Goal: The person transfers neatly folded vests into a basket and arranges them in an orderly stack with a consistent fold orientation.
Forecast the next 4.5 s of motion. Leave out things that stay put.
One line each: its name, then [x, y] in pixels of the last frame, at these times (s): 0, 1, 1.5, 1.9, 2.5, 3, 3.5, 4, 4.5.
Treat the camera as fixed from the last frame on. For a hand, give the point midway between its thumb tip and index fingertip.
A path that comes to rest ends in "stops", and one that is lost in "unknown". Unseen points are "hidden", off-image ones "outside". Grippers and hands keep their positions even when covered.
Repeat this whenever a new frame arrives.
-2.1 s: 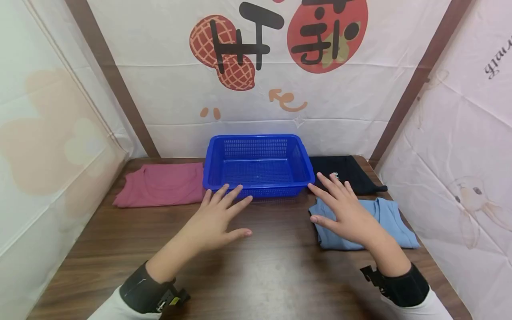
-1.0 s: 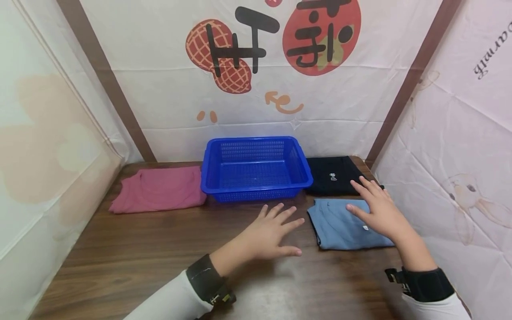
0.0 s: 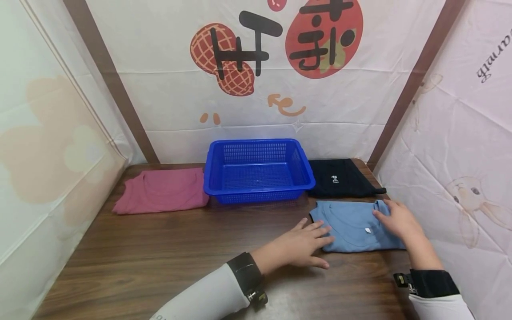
folded light blue vest: [358, 226] [357, 225] [352, 226] [346, 226] [334, 228] [325, 228] [318, 228] [309, 229] [298, 230]
left hand: [322, 252] [318, 245] [312, 246] [306, 249] [295, 252] [285, 251] [278, 250] [266, 249] [250, 249]
right hand: [368, 205] [368, 217] [362, 217] [355, 218] [343, 217] [335, 216] [329, 218] [320, 219] [311, 221]

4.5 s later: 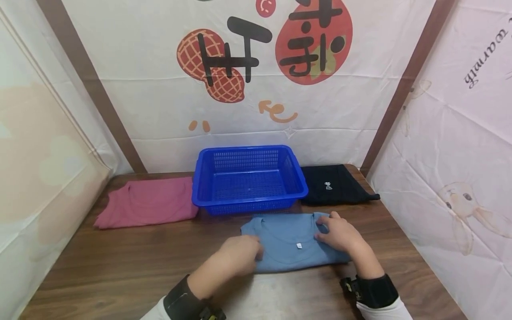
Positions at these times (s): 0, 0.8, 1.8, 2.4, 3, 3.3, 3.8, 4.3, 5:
folded light blue vest: [292, 242] [271, 244] [261, 244] [261, 244] [261, 244] [261, 244] [261, 243] [259, 241] [260, 239]
left hand: [243, 262] [222, 260] [215, 256] [208, 241] [213, 239] [215, 236] [215, 235] [211, 232] [209, 227]
right hand: [305, 229] [288, 233] [280, 224] [289, 230] [286, 231] [287, 230] [286, 230] [284, 228] [286, 221]

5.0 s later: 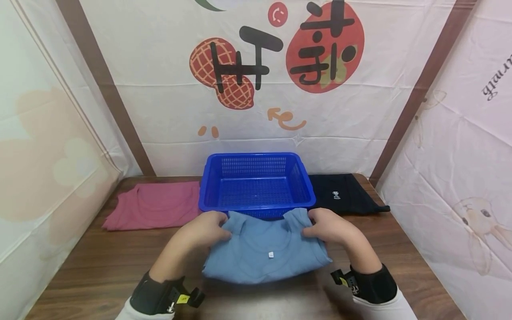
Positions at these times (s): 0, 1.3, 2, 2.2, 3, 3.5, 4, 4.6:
folded light blue vest: [266, 247] [262, 213] [259, 196] [259, 193] [257, 186] [257, 179] stops
left hand: [215, 233] [213, 197] [210, 180] [209, 179] [206, 175] [205, 167] stops
right hand: [294, 230] [294, 203] [289, 187] [288, 183] [285, 175] [284, 167] stops

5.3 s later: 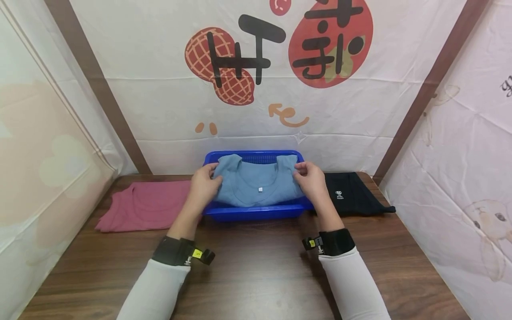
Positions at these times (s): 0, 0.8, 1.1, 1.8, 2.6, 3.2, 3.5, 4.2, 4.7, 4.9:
left hand: [209, 170] [211, 174] [212, 176] [211, 179] [212, 182] stops
right hand: [284, 169] [282, 174] [281, 176] [278, 179] [277, 185] [279, 193] stops

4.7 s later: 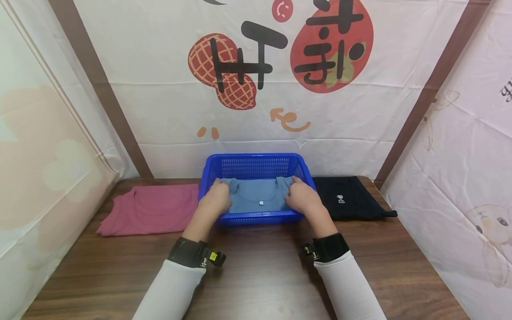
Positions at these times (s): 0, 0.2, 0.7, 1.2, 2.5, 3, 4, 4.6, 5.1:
folded black vest with white logo: [345, 197] [345, 197] [345, 197] [345, 197] [345, 197] [347, 199] [346, 206] [348, 216] [349, 229]
left hand: [216, 190] [217, 188] [222, 180] [226, 177] [314, 236] [317, 227] [310, 233] [312, 238] [310, 252]
right hand: [278, 199] [279, 198] [276, 184] [279, 180] [351, 203] [349, 213] [352, 220] [357, 232] [359, 248]

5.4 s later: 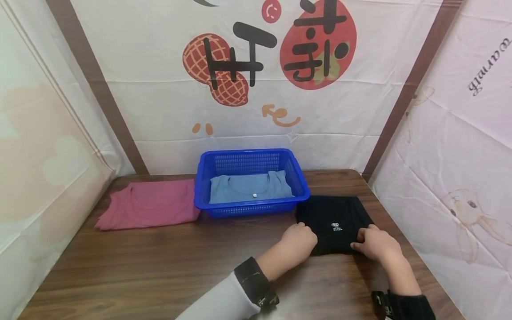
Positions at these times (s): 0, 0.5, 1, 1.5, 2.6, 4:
folded black vest with white logo: [334, 224] [329, 233] [320, 244] [302, 252] [258, 250] [256, 250]
left hand: [298, 245] [293, 258] [279, 269] [258, 286] [216, 275] [215, 261]
right hand: [345, 243] [340, 253] [331, 268] [314, 277] [270, 277] [279, 262]

